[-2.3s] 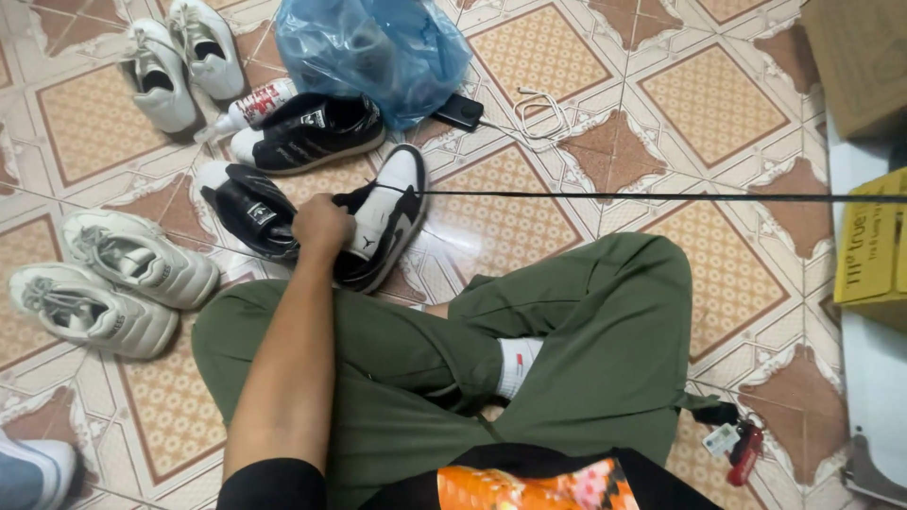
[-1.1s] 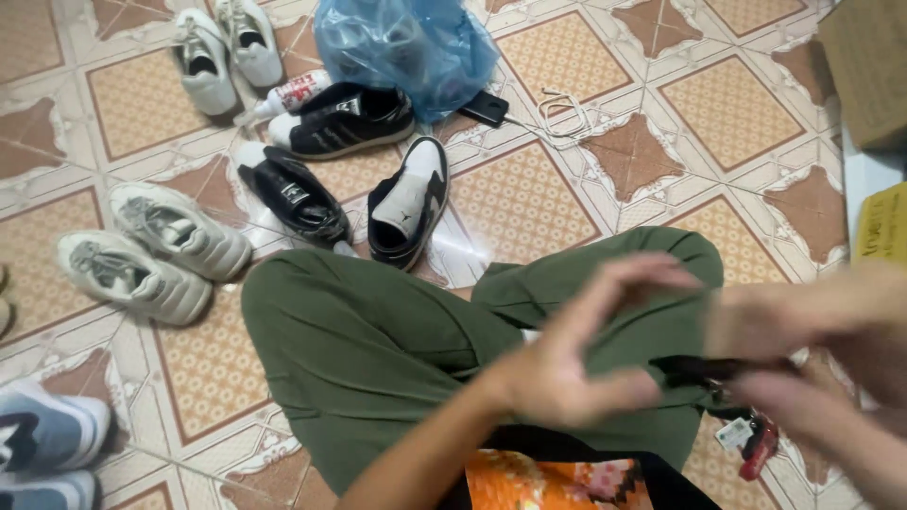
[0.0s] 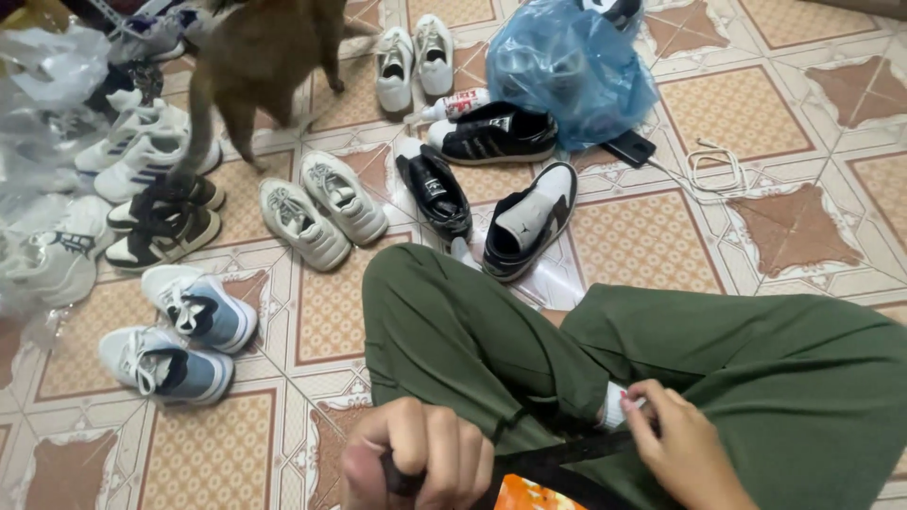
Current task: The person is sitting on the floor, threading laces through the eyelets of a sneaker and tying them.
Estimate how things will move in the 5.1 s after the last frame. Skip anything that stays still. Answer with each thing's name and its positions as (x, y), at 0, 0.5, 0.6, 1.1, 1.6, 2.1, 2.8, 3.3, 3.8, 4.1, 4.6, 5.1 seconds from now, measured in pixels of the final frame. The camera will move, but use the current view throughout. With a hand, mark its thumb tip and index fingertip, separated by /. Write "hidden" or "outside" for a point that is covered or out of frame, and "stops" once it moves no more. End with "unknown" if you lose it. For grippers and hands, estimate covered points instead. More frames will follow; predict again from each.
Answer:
black shoelace: (546, 456) (527, 389) (503, 346) (603, 340) (584, 352) (541, 346) (495, 368) (452, 309) (502, 202) (510, 194) (526, 232) hidden
black and white Jordan sneaker: (530, 221) (530, 221) (530, 221) (530, 221) (530, 221) (530, 221) (530, 221) (525, 228) (540, 198) stops
left hand: (348, 449)/(405, 478) (483, 277)/(501, 306) (423, 220)/(453, 250) (598, 335)/(608, 304) (595, 384)/(589, 372) (551, 359)/(554, 332) (487, 354)/(498, 347) (461, 293)/(458, 315) (508, 196)/(512, 216) (520, 185)/(525, 188) (523, 249)/(513, 229) (511, 254)/(501, 241)
right hand: (630, 411)/(632, 400) (560, 419)/(525, 442) (572, 405)/(554, 437) (629, 329)/(618, 368) (608, 333)/(598, 351) (559, 347)/(551, 349) (513, 359)/(510, 359) (505, 276)/(524, 248) (537, 207)/(542, 205) (547, 193)/(549, 196) (549, 193)/(549, 190) (544, 212)/(528, 193)

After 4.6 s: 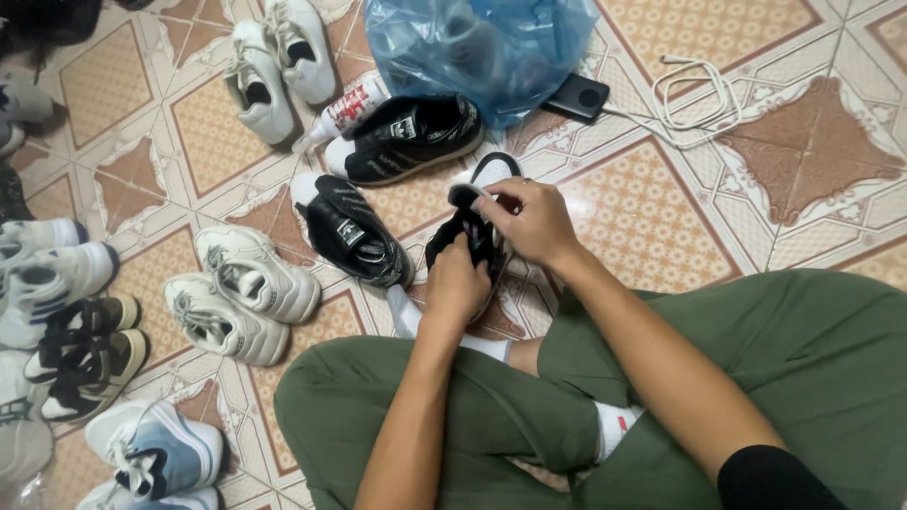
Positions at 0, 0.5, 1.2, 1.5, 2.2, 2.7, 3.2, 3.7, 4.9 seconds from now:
black and white Jordan sneaker: (479, 227) (476, 224) (473, 227) (475, 232) (464, 246) (475, 235) (546, 202) (535, 220) (556, 249)
black Adidas sneaker with white toe: (405, 140) (405, 140) (405, 140) (405, 140) (405, 140) (405, 140) (405, 140) (405, 140) (387, 158)
left hand: (480, 266)/(463, 240) (470, 274)/(456, 256) (432, 279)/(417, 259) (429, 271)/(422, 259) (451, 280)/(428, 267) (476, 296)/(464, 258) outside unknown
right hand: (483, 202)/(483, 196) (483, 233)/(457, 214) (440, 277)/(435, 255) (439, 285)/(422, 236) (457, 296)/(477, 234) (503, 266)/(507, 251) (593, 223)/(594, 192) (501, 280)/(513, 247) (497, 478)/(471, 380)

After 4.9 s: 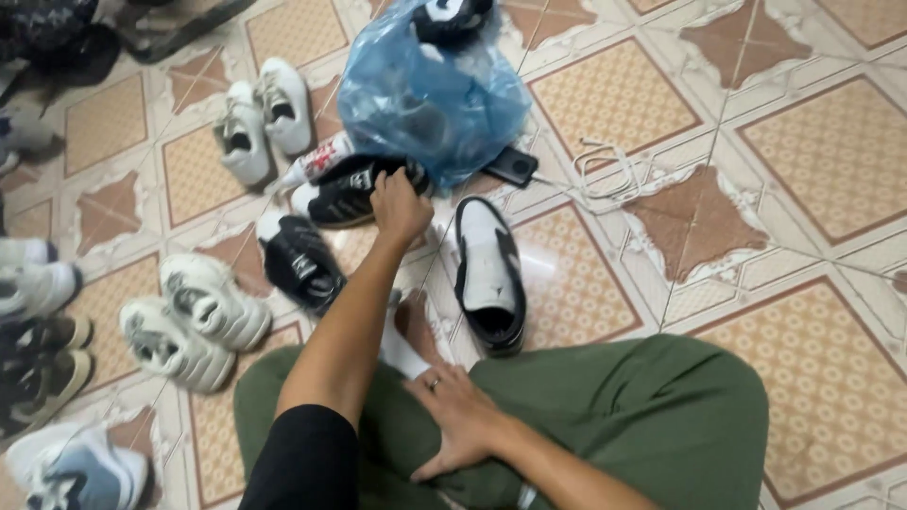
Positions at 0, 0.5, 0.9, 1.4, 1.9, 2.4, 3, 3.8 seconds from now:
black and white Jordan sneaker: (489, 275) (489, 275) (489, 275) (489, 261) (449, 241) (439, 216) (426, 205) (426, 205)
black Adidas sneaker with white toe: (360, 193) (393, 233) (426, 281) (422, 272) (399, 270) (388, 241) stops
left hand: (421, 199)/(404, 178) (436, 270)/(421, 265) (452, 356)/(439, 345) (492, 344)/(481, 305) (493, 299)/(463, 284) (479, 270)/(451, 252) (402, 371)/(385, 345) (222, 445)/(217, 439)
right hand: (419, 474)/(407, 380) (426, 470)/(410, 380) (415, 459)/(406, 385) (405, 453)/(395, 379) (411, 444)/(413, 370) (406, 451)/(411, 368) (421, 436)/(425, 385) (403, 283)/(432, 277)

